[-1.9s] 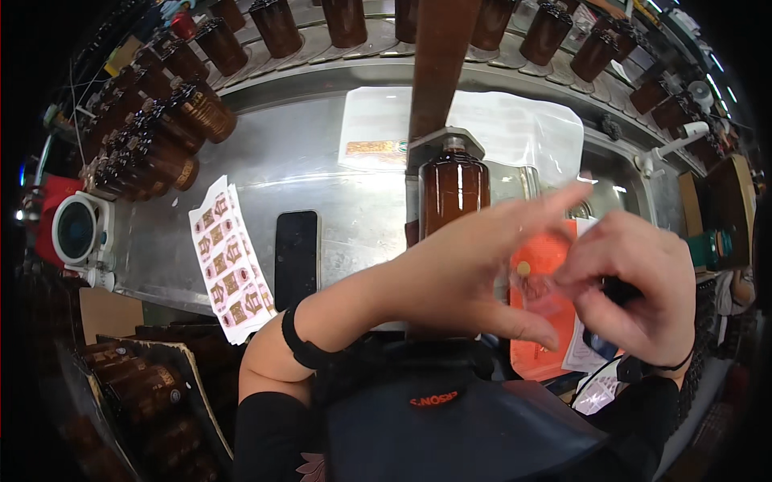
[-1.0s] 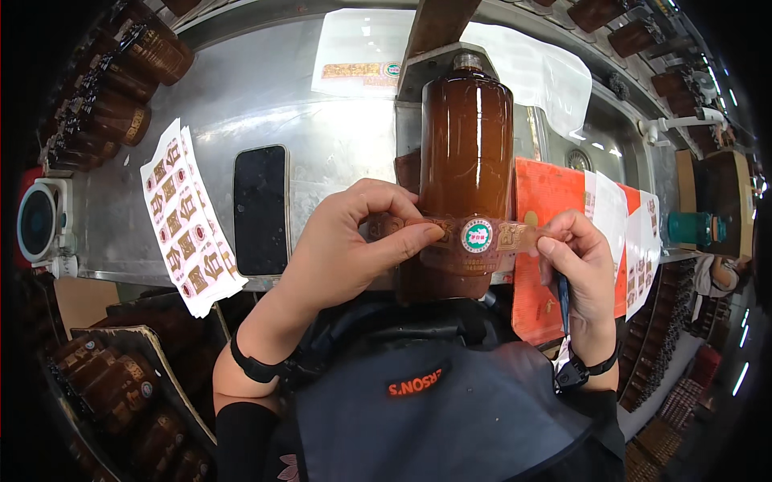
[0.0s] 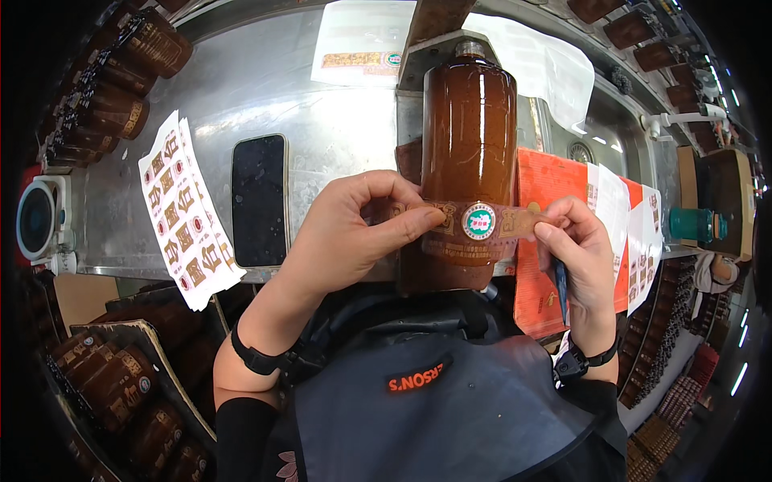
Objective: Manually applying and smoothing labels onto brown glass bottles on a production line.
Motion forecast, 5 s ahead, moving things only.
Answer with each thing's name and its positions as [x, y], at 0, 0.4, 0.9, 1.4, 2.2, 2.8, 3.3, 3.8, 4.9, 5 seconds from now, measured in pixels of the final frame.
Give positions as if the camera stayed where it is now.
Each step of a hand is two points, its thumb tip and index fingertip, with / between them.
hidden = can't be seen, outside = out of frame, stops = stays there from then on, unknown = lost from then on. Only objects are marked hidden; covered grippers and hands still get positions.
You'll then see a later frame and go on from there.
dark blue squeegee card: [560, 283] [550, 272] [540, 271] [528, 273] [524, 267] stops
left hand: [432, 217]/[425, 218] [429, 217]/[420, 209] [446, 214]/[410, 124] [469, 236]/[423, 123] [452, 212]/[422, 131] unknown
right hand: [540, 227]/[542, 221] [532, 215]/[530, 212] [521, 212]/[515, 160] [500, 225]/[491, 165] [504, 211]/[489, 168] [503, 209]/[488, 165] [508, 210]/[487, 168] [488, 215]/[482, 161] [499, 206]/[484, 158] [499, 204]/[483, 157]

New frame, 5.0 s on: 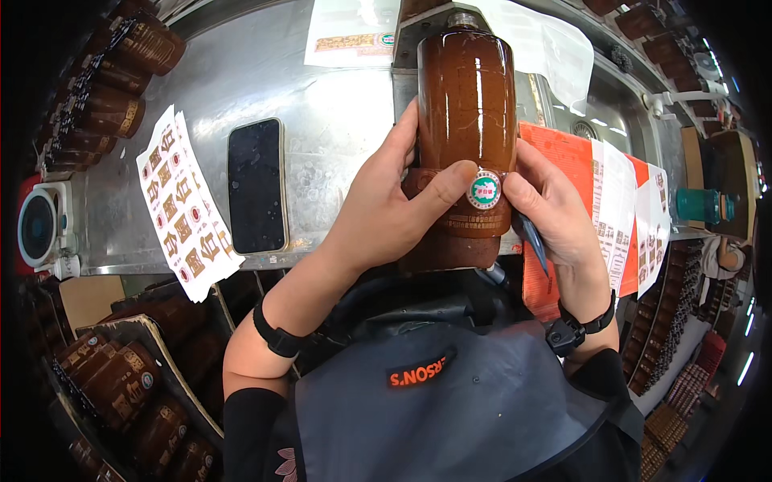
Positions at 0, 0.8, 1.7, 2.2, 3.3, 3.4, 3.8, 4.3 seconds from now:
gold band label with green round emblem: [482, 189] [482, 189] [478, 191] [442, 195] [438, 193] [437, 193] [438, 191] [445, 192]
dark blue squeegee card: [531, 242] [534, 258] [532, 244] [545, 247] [522, 246] stops
left hand: [478, 174]/[442, 99] [483, 217]/[428, 102] [460, 194]/[422, 105] [450, 249]/[408, 100] [484, 197]/[442, 107] [484, 197]/[440, 107] [477, 194]/[430, 105] [453, 192]/[428, 117]
right hand: [502, 175]/[483, 132] [493, 213]/[488, 140] [510, 188]/[488, 138] [527, 181]/[503, 143] [497, 182]/[479, 143] [498, 181]/[479, 143] [501, 180]/[478, 143] [498, 187]/[482, 144]

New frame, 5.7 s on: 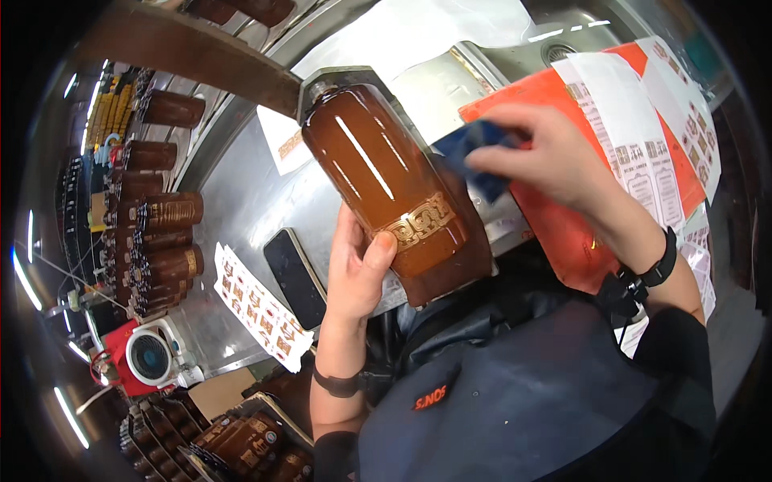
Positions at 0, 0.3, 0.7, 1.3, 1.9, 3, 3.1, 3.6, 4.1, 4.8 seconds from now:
gold band label with green round emblem: [414, 225] [411, 227] [407, 229] [424, 213] [424, 222] [430, 219] stops
dark blue squeegee card: [475, 154] [476, 118] [462, 103] [458, 239] [475, 312] [457, 286] [455, 312] [454, 333] [420, 189] [408, 148]
left hand: [387, 233]/[372, 180] [406, 248]/[369, 176] [429, 248]/[331, 174] [445, 228]/[325, 166] [443, 248]/[345, 167] [463, 253]/[341, 168] [456, 248]/[337, 170] [454, 240]/[340, 176] [456, 238]/[344, 172] [460, 244]/[342, 172]
right hand: [470, 175]/[464, 156] [486, 144]/[470, 119] [467, 146]/[441, 130] [503, 258]/[453, 243] [516, 312]/[463, 296] [491, 296]/[453, 267] [485, 305]/[441, 279] [491, 319]/[437, 300] [449, 211]/[410, 195] [431, 182]/[407, 183]

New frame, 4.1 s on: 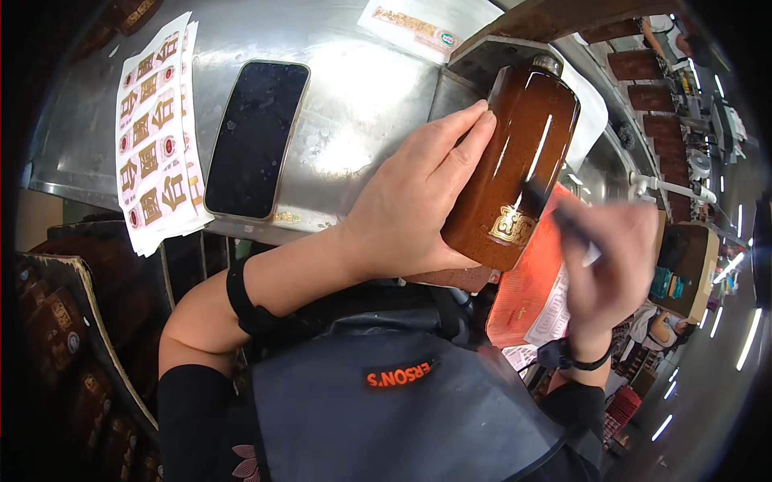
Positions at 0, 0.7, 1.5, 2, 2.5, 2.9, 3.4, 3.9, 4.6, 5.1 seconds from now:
brown glass bottle: [513, 164] [514, 166] [508, 163] [505, 166] [510, 162] [510, 164] [506, 161] [478, 158] [482, 152] [464, 145]
gold band label with green round emblem: [513, 227] [504, 227] [491, 223] [486, 221] [493, 219] [492, 219] [499, 227] [464, 220] [456, 209] [436, 206]
dark blue squeegee card: [557, 217] [582, 193] [606, 167] [454, 338] [551, 217] [512, 281] [483, 277] [601, 161] [621, 289] [608, 284]
gold character label with red logo: hidden hidden hidden hidden hidden hidden hidden hidden [611, 273] [605, 255]
left hand: [492, 251]/[492, 120] [482, 255]/[486, 116] [461, 251]/[475, 116] [460, 249]/[484, 121] [477, 247]/[510, 112] [468, 250]/[506, 111] [454, 245]/[488, 109] [435, 245]/[459, 117] [460, 239]/[466, 94] [444, 219]/[445, 88]
right hand: [550, 245]/[555, 215] [564, 220]/[560, 206] [557, 215]/[560, 191] [507, 312]/[493, 310] [550, 261]/[544, 230] [522, 311]/[515, 285] [538, 248]/[530, 234] [558, 189]/[566, 177] [635, 272]/[624, 272] [606, 264]/[608, 268]

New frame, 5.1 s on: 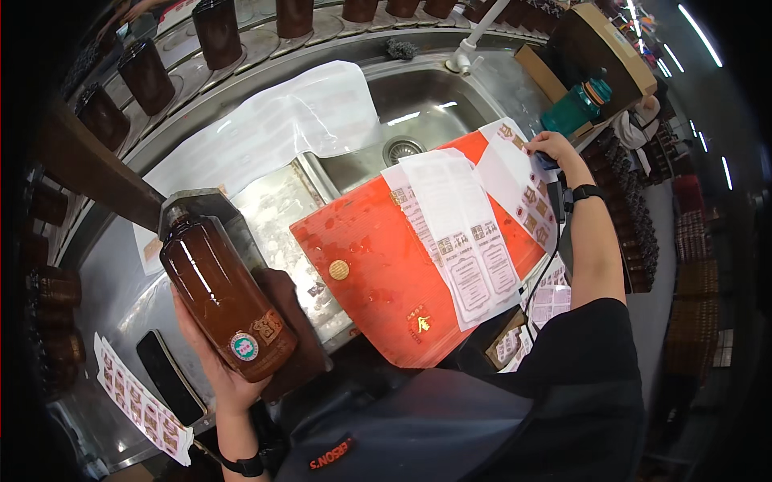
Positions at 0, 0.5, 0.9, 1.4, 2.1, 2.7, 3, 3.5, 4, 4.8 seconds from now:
gold band label with green round emblem: [247, 345] [241, 340] [240, 340] [240, 340] [264, 347] [272, 337] stops
dark blue squeegee card: [545, 159] [539, 162] [531, 163] [436, 139] [388, 163] [255, 258] [246, 247] [245, 246] [242, 249] [287, 278]
gold character label with red logo: [516, 141] [515, 141] [512, 137] [390, 126] [334, 162] [241, 266] [243, 261] [242, 261] [242, 261] [251, 266]
right hand: [524, 147]/[531, 147] [521, 145]/[527, 146] [524, 141]/[529, 143] [406, 135]/[408, 129] [341, 142]/[336, 136] [210, 259]/[204, 245] [203, 247]/[198, 233] [203, 247]/[197, 230] [200, 247]/[192, 231] [225, 263]/[222, 201]

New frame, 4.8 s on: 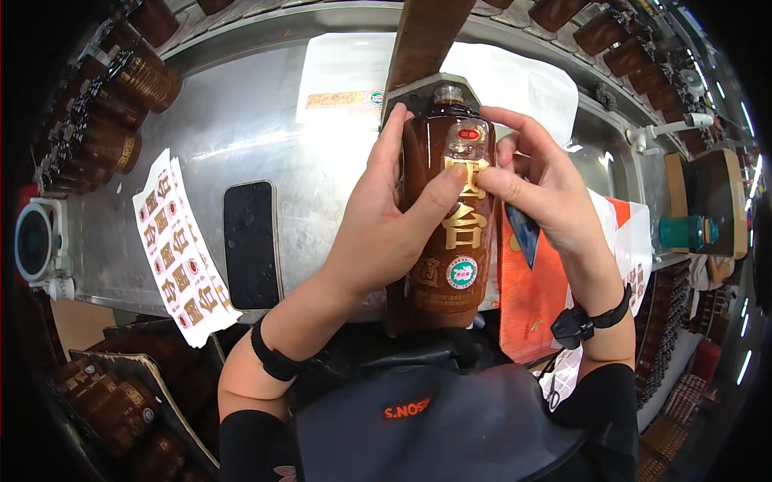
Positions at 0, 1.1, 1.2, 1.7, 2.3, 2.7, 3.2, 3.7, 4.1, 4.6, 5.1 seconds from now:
dark blue squeegee card: [522, 231] [518, 230] [517, 222] [513, 217] [511, 221] [510, 217] [508, 217] [507, 217] [508, 219] [507, 216] [504, 276]
gold character label with red logo: [464, 193] [461, 194] [460, 193] [461, 191] [459, 195] [458, 195] [458, 194] [455, 194] [453, 196] [447, 190] [447, 185]
left hand: [458, 176]/[408, 123] [457, 170]/[409, 116] [451, 150]/[415, 113] [451, 136]/[427, 113] [449, 144]/[424, 115] [450, 141]/[427, 112] [447, 140]/[427, 113] [445, 138]/[427, 113] [441, 140]/[422, 111] [435, 136]/[423, 107] [454, 219]/[392, 128]
right hand: [477, 178]/[482, 120] [472, 175]/[473, 119] [474, 161]/[472, 114] [471, 154]/[468, 116] [469, 160]/[466, 118] [464, 145]/[462, 116] unknown

